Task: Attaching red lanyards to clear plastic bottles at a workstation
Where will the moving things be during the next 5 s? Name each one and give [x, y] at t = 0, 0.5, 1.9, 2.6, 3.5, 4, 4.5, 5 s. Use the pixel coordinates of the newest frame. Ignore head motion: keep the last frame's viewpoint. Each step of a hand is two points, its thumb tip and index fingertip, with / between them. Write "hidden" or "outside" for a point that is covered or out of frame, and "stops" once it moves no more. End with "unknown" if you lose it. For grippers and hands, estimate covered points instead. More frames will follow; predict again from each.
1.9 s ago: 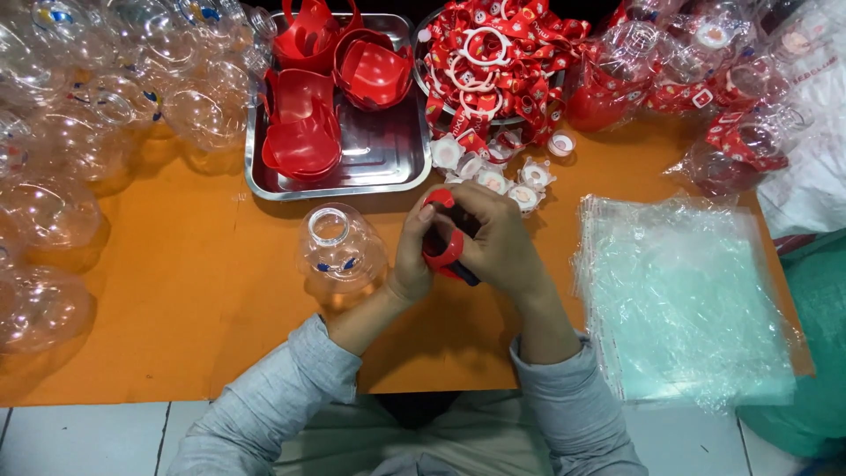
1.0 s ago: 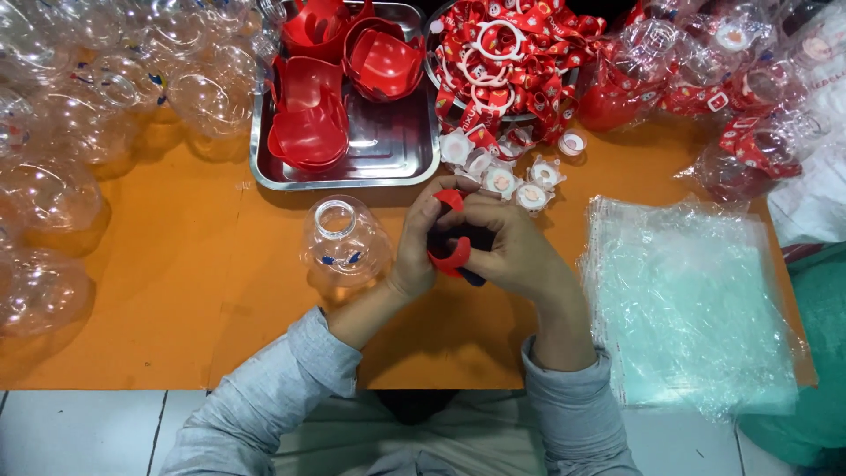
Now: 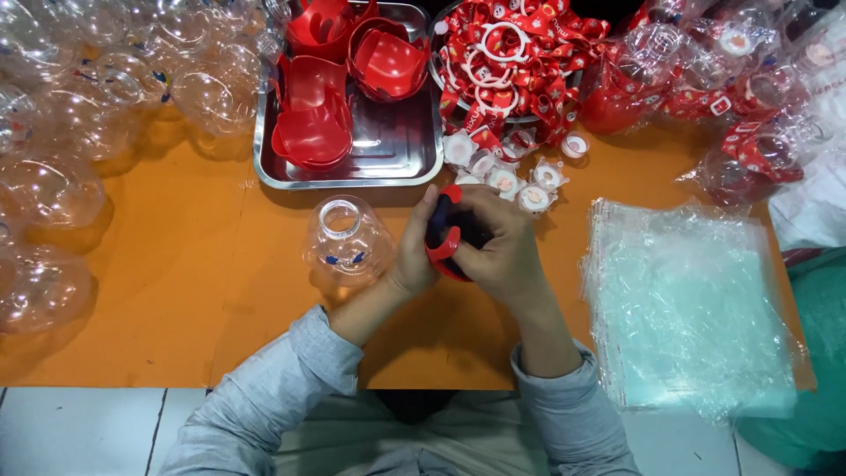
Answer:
red plastic bottle sleeve: [446, 241] [464, 250] [452, 233] [467, 248] [485, 221] [493, 211] [493, 219] [488, 241]
dark blue cloth: [457, 231] [465, 205] [451, 226] [468, 216] [508, 217] [537, 192] [516, 192] [516, 222]
left hand: [433, 191]/[479, 189] [438, 188]/[480, 189] [440, 178]/[476, 191] [445, 177]/[489, 212] [454, 190]/[474, 215] [500, 215]/[515, 245] [482, 215]/[501, 239] [482, 216]/[511, 234]
right hand: [433, 228]/[440, 209] [463, 205]/[478, 193] [442, 223]/[449, 213] [474, 202]/[486, 199] [513, 200]/[515, 189] [547, 187]/[547, 169] [532, 201]/[507, 169] [523, 256]/[524, 195]

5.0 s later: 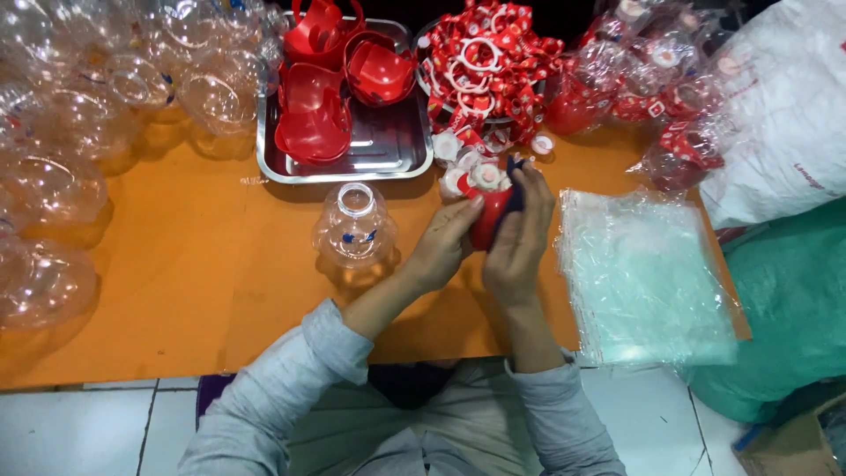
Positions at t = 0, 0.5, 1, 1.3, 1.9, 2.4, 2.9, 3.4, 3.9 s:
red plastic bottle sleeve: [488, 214] [466, 221] [459, 267] [479, 279] [517, 302] [470, 291] [460, 283] [441, 280] [443, 278]
dark blue cloth: [513, 193] [486, 236] [484, 293] [486, 305] [570, 268] [478, 325] [453, 324] [444, 290] [498, 236]
left hand: [480, 195]/[505, 209] [459, 258]/[472, 274] [481, 337]/[491, 330] [477, 347]/[481, 348] [501, 319]/[504, 265] [461, 272]/[473, 250] [441, 253]/[466, 243] [433, 253]/[456, 245] [406, 246]/[437, 239]
right hand: [521, 220]/[517, 172] [479, 272]/[484, 226] [509, 324]/[474, 270] [499, 329]/[469, 277] [600, 256]/[564, 278] [488, 291]/[471, 323] [453, 319]/[441, 300] [438, 290]/[437, 277] [516, 225]/[519, 230]

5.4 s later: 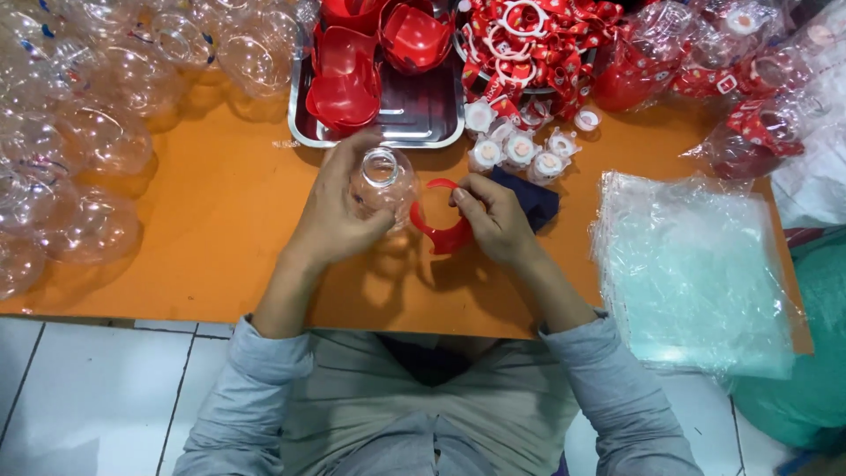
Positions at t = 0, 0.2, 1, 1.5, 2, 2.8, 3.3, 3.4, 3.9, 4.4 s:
red plastic bottle sleeve: [443, 222] [428, 222] [431, 218] [418, 224] [420, 205] [433, 187] [433, 189] [430, 189] [427, 185] [427, 193]
clear plastic bottle: [381, 185] [386, 186] [395, 197] [413, 204] [417, 188] [433, 177] [433, 179] [431, 180] [427, 177] [428, 187]
left hand: [390, 213]/[381, 140] [415, 209]/[375, 133] [422, 223]/[389, 157] [448, 237]/[400, 157] [438, 224]/[381, 150] [429, 308]/[428, 259] unknown
right hand: [459, 187]/[451, 204] [436, 187]/[429, 204] [431, 174]/[426, 188] [449, 161]/[427, 155] [454, 181]/[441, 148] [423, 201]/[444, 137] [418, 201]/[441, 137] [416, 204]/[440, 138] [420, 203]/[438, 134] [450, 193]/[455, 132]

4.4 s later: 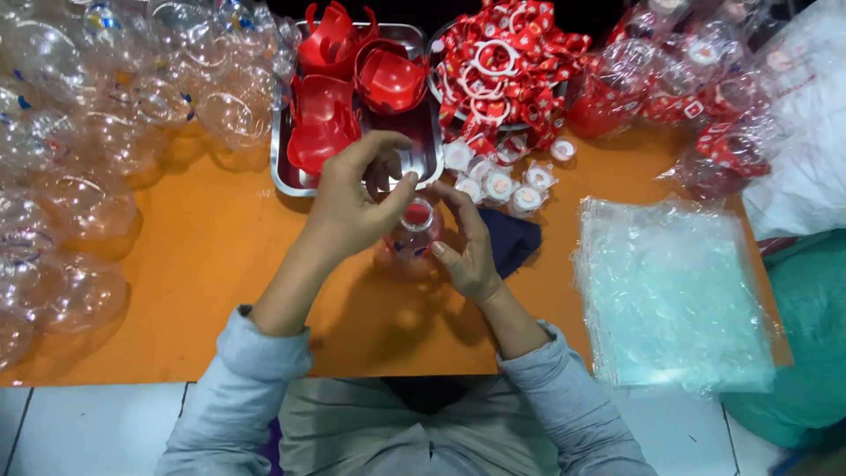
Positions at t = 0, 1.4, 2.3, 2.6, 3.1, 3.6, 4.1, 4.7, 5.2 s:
red lanyard with ring: hidden [493, 50] outside [518, 21] [526, 61] outside outside outside [573, 161]
left hand: [413, 178]/[409, 146] [384, 157]/[408, 144] [384, 157]/[404, 143] [384, 157]/[404, 144] [382, 157]/[405, 145] [384, 155]/[408, 143] [367, 129]/[393, 103] [512, 90]/[509, 27] [498, 96]/[523, 97]
right hand: [430, 245]/[433, 183] [501, 71]/[506, 67] outside [523, 5]/[513, 5] [523, 59]/[532, 57] outside outside outside [620, 181]/[608, 187]

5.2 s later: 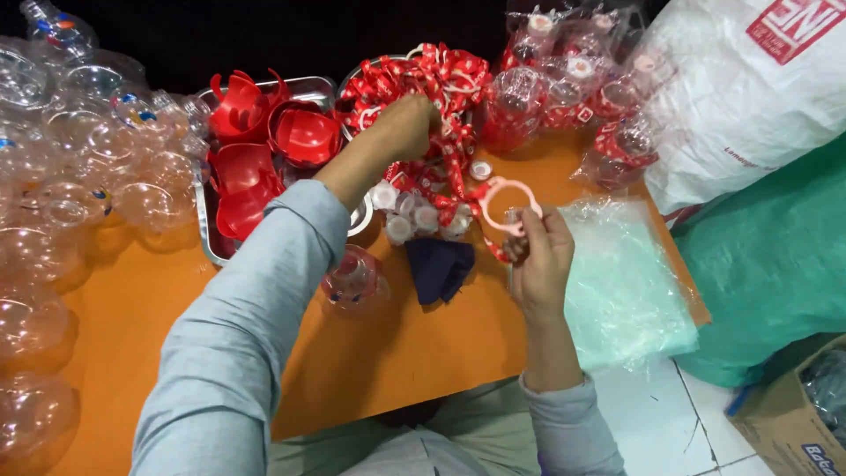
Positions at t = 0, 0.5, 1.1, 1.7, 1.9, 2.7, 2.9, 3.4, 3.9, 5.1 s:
red lanyard with ring: [482, 205] [498, 253] [517, 278] [454, 325] [443, 343] [384, 341] [384, 341] [377, 340] [362, 348] [314, 367]
left hand: [413, 144]/[436, 140] [387, 102]/[400, 115] [528, 223]/[519, 195] [342, 291]/[337, 309] [327, 357]/[334, 336] [299, 370]/[264, 326] [360, 374]/[362, 349] [418, 367]/[420, 352] [400, 373]/[409, 360] [188, 381]/[193, 353]
right hand: [527, 213]/[518, 219] [560, 272]/[568, 295] [576, 280]/[566, 278] [629, 285]/[626, 318] [589, 278]/[594, 310] [493, 309]/[503, 292] [456, 362]/[456, 334] [452, 356]/[447, 349] [412, 390]/[415, 366] [418, 380]/[420, 359]

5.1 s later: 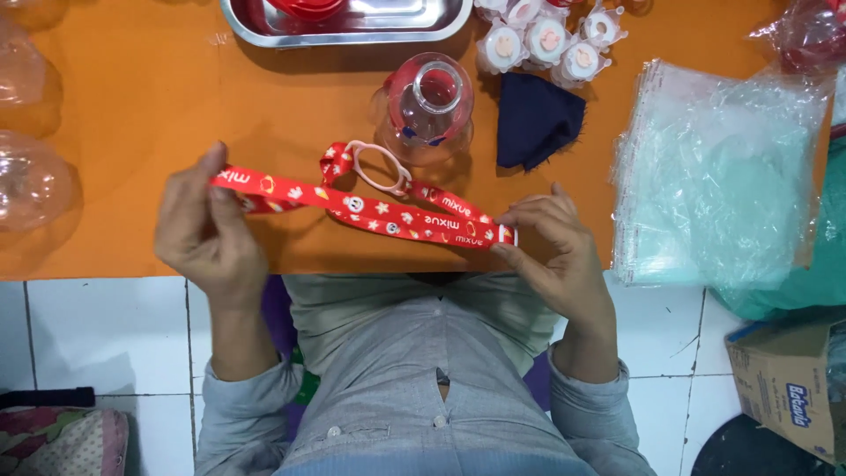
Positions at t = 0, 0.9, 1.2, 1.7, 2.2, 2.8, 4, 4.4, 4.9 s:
red lanyard with ring: [377, 205] [420, 214] [467, 247] [474, 233] [478, 222] [493, 208] [578, 198] [580, 206] [597, 212]
left hand: [216, 186]/[220, 149] [293, 187]/[257, 142] [481, 246]/[488, 177] [486, 257]/[504, 211] [465, 200]/[476, 196] [442, 154]/[463, 162] [581, 182]/[586, 179] [593, 243]/[588, 213] [573, 222]/[589, 206]
right hand: [492, 249]/[499, 225] [502, 209]/[518, 181] [473, 246]/[491, 204] [493, 229]/[509, 193] [486, 254]/[502, 194] [545, 237]/[569, 230] [556, 203]/[590, 164] [605, 208]/[610, 165] [646, 219]/[636, 194]

